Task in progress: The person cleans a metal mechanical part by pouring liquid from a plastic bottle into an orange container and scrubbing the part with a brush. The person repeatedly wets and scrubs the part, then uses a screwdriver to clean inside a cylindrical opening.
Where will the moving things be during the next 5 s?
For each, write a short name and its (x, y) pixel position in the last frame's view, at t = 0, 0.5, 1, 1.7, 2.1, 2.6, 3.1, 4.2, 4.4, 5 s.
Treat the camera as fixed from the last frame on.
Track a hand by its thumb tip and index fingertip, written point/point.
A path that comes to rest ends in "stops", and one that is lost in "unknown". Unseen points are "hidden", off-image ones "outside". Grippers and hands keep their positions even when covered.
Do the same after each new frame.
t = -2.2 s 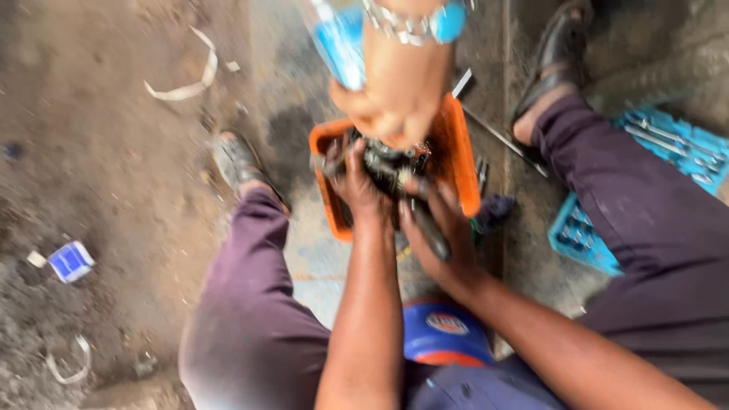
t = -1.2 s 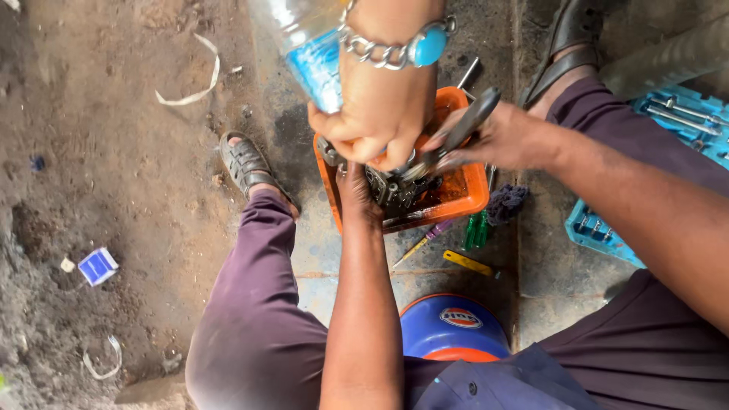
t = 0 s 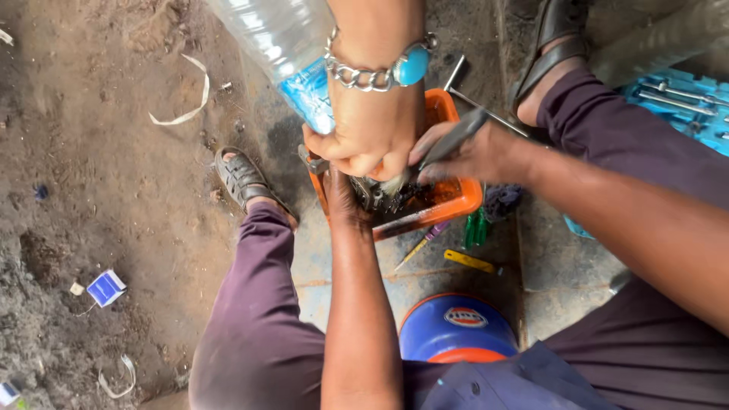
metal throttle body: (374, 188) (374, 188) (366, 193) (368, 197) (373, 195) (381, 192) (374, 186) (378, 182) (380, 178) (374, 163)
grey-handled paintbrush: (442, 148) (457, 163) (443, 161) (443, 156) (439, 152) (444, 147) (437, 187) (420, 155) (419, 164) (420, 170)
left hand: (338, 150)/(346, 135) (337, 160)/(364, 139) (325, 161)/(355, 148) (333, 160)/(360, 150) (338, 162)/(358, 151) (355, 161)/(358, 147) (364, 151)/(342, 132) (365, 155)/(336, 139) (368, 154)/(338, 136) (368, 162)/(347, 150)
right hand: (439, 168)/(424, 154) (445, 177)/(437, 156) (432, 181)/(419, 167) (432, 173)/(418, 148) (432, 179)/(424, 154) (428, 166)/(422, 143) (433, 187)/(422, 171) (403, 174)/(405, 161) (410, 164)/(405, 151) (404, 173)/(404, 157)

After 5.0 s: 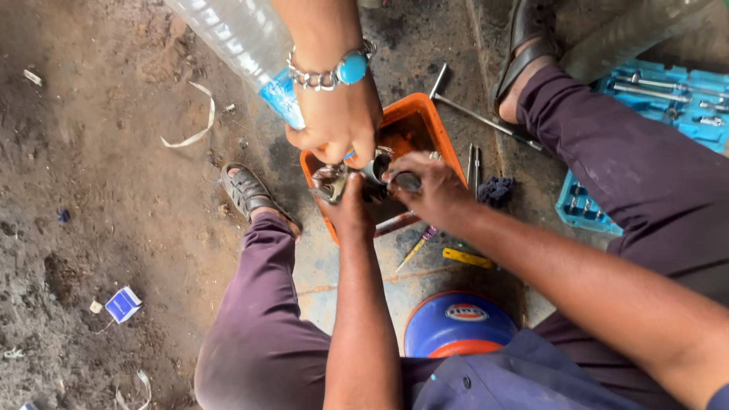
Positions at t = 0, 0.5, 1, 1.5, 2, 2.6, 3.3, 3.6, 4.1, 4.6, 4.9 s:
metal throttle body: (362, 177) (367, 177) (363, 176) (377, 195) (374, 193) (364, 185) (361, 174) (360, 172) (373, 181) (369, 173) (373, 172)
grey-handled paintbrush: (402, 180) (413, 174) (423, 168) (423, 151) (433, 146) (424, 165) (415, 182) (410, 188) (420, 219) (406, 212) (407, 216)
left hand: (357, 177)/(336, 167) (364, 177)/(340, 168) (353, 175)/(333, 168) (346, 176)/(332, 163) (342, 174)/(340, 161) (328, 173)/(328, 167) (344, 174)/(342, 172) (344, 174)/(336, 181) (361, 171)/(348, 166) (356, 167)/(352, 160) (363, 165)/(374, 179)
right hand: (387, 184)/(386, 169) (392, 184)/(390, 178) (401, 182)/(394, 173) (404, 168)/(395, 148) (420, 167)/(416, 145) (411, 180)/(408, 167) (389, 188)/(398, 168) (391, 194)/(392, 189) (401, 208)/(394, 183) (394, 219)/(388, 197) (398, 216)/(387, 195)

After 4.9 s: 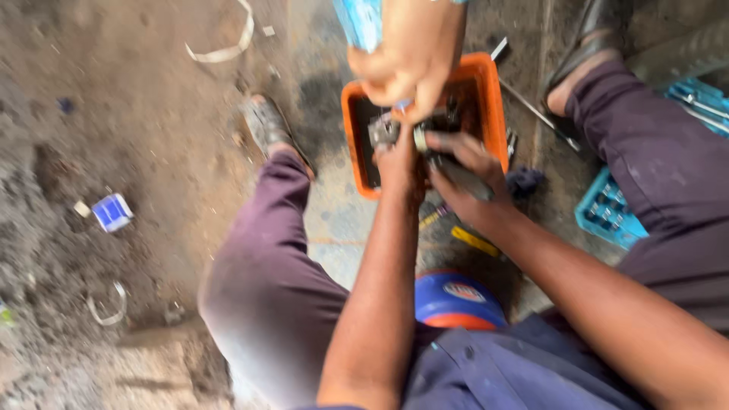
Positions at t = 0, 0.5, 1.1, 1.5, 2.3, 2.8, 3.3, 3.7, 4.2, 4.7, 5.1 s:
metal throttle body: (413, 125) (432, 131) (422, 147) (425, 155) (446, 153) (440, 159) (431, 143) (438, 145) (434, 153) (423, 156) (433, 169)
grey-handled paintbrush: (452, 169) (456, 165) (464, 147) (452, 178) (517, 115) (489, 153) (474, 153) (496, 82) (517, 68) (522, 90) (511, 97)
left hand: (407, 115)/(412, 134) (380, 123)/(399, 103) (386, 131)/(398, 127) (397, 136)/(397, 128) (414, 132)/(415, 139) (428, 138)/(412, 128) (434, 144)/(404, 120) (451, 157)/(421, 130) (423, 157)/(408, 134) (379, 131)/(403, 132) (387, 126)/(417, 128)
right hand: (441, 168)/(438, 142) (444, 167)/(442, 144) (449, 144)/(443, 128) (445, 173)/(431, 153) (509, 109)/(493, 108) (462, 157)/(463, 132) (454, 164)/(454, 143) (470, 115)/(468, 97) (483, 98)/(476, 80) (501, 83)/(484, 89) (481, 98)/(478, 92)

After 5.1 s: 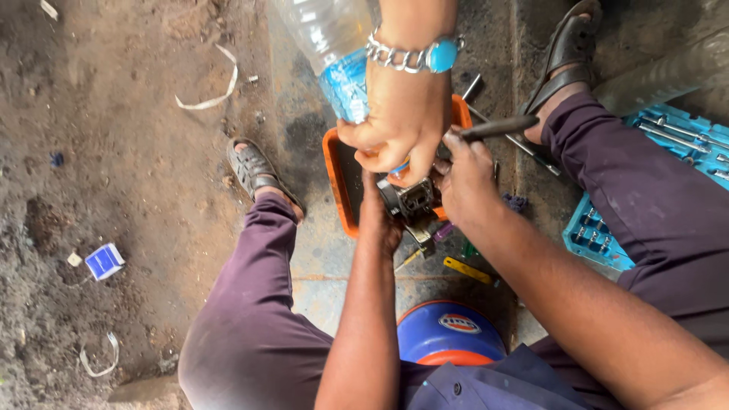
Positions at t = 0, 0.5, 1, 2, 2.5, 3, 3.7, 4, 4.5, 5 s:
metal throttle body: (410, 202) (410, 194) (402, 187) (402, 187) (405, 194) (399, 187) (387, 183) (386, 184) (390, 176) (391, 180)
grey-handled paintbrush: (481, 132) (454, 167) (445, 182) (447, 187) (445, 190) (468, 175) (459, 154) (462, 156) (468, 135) (462, 151)
left hand: (362, 163)/(393, 161) (357, 156)/(390, 145) (353, 161)/(383, 145) (361, 166)/(381, 153) (379, 168)/(397, 157) (414, 182)/(389, 155) (411, 169)/(364, 148) (412, 172)/(370, 145) (409, 181)/(366, 154) (409, 186)/(369, 158)
right hand: (451, 134)/(449, 128) (425, 172)/(425, 160) (422, 188)/(420, 167) (432, 184)/(424, 164) (436, 187)/(423, 169) (436, 181)/(430, 162) (442, 167)/(433, 146) (440, 176)/(428, 155) (432, 157)/(425, 133) (436, 167)/(432, 140)

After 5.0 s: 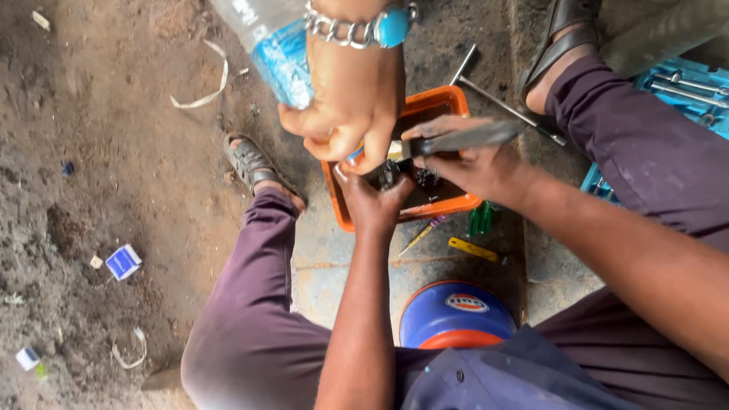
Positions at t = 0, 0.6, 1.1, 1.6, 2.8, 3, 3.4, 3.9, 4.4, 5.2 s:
metal throttle body: (387, 173) (385, 172) (388, 171) (402, 171) (386, 171) (390, 166) (377, 167) (381, 144) (370, 152) (368, 147)
grey-handled paintbrush: (453, 140) (463, 141) (432, 172) (455, 159) (494, 170) (462, 199) (482, 176) (470, 234) (424, 179) (434, 143)
left hand: (406, 178)/(363, 152) (358, 163)/(357, 143) (378, 166)/(364, 145) (397, 165)/(384, 146) (338, 171)/(371, 144) (364, 166)/(368, 142) (326, 169)/(356, 141) (356, 152)/(361, 117) (364, 145)/(360, 126) (373, 148)/(350, 131)
right hand: (428, 159)/(420, 131) (442, 158)/(431, 132) (422, 178)/(406, 161) (429, 179)/(426, 153) (453, 189)/(448, 162) (428, 203)/(409, 179) (435, 184)/(426, 164) (427, 219)/(419, 203) (406, 196)/(388, 175) (418, 179)/(408, 162)

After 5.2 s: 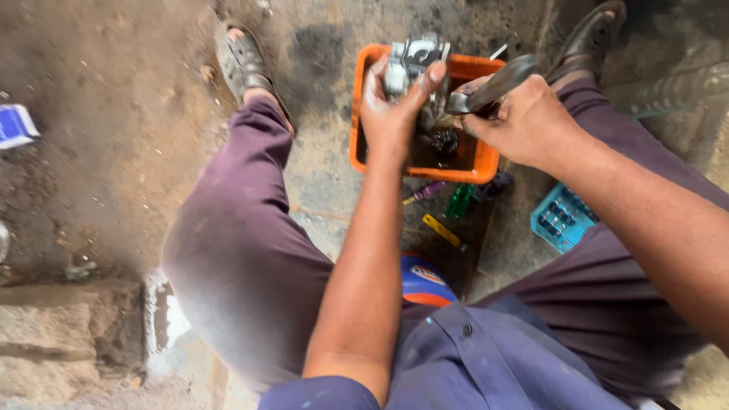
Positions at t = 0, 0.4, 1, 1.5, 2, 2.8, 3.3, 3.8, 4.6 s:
metal throttle body: (418, 77) (412, 77) (428, 101) (431, 101) (424, 102) (421, 98) (429, 103) (421, 106) (423, 110)
grey-handled paintbrush: (487, 91) (475, 103) (534, 103) (484, 112) (477, 109) (521, 133) (508, 127) (484, 146) (496, 147)
left hand: (430, 76)/(400, 58) (430, 80)/(404, 63) (394, 74)/(408, 77) (428, 79)/(418, 75) (425, 77)/(415, 81) (354, 83)/(394, 65) (405, 77)/(404, 69) (409, 83)/(396, 76) (406, 87)/(394, 80)
right hand: (457, 123)/(451, 105) (447, 131)/(444, 111) (480, 132)/(476, 109) (452, 134)/(446, 111) (450, 131)/(446, 105) (478, 134)/(500, 96) (460, 129)/(467, 89) (455, 141)/(455, 104) (457, 141)/(457, 101)

